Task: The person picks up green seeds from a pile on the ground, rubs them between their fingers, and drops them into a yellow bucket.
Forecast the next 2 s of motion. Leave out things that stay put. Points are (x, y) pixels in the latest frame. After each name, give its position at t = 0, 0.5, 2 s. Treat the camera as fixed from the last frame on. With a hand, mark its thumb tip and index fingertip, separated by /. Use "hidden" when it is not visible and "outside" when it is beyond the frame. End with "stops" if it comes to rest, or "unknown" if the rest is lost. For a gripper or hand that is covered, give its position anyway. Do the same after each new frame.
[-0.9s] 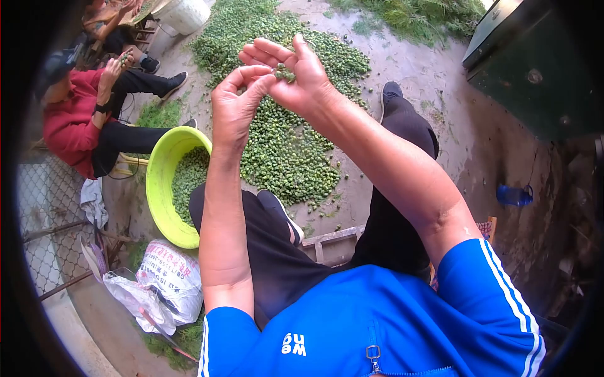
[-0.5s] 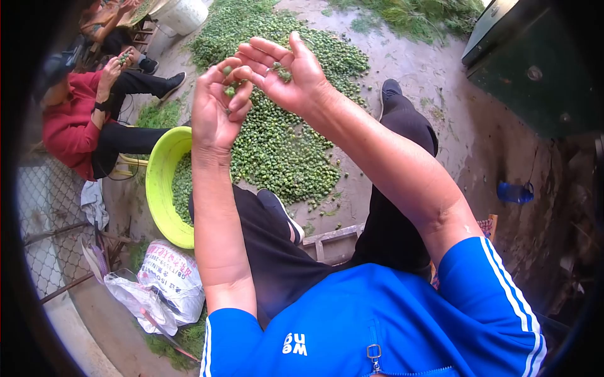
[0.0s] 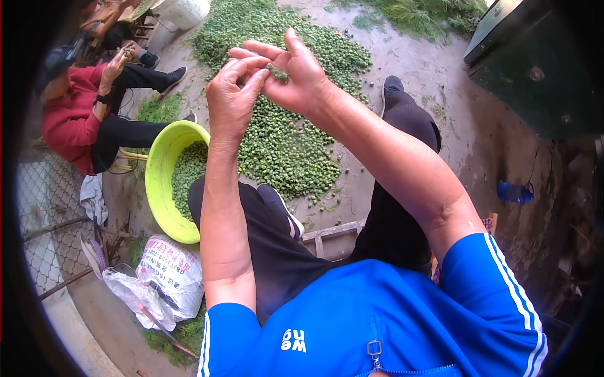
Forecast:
small cluster of green seeds: (278, 74) (285, 67) (249, 74)
left hand: (266, 71)/(266, 61) (282, 76)/(278, 69) (234, 67)/(248, 68)
right hand: (293, 31)/(244, 44) (305, 27)/(257, 34) (250, 61)/(245, 62)

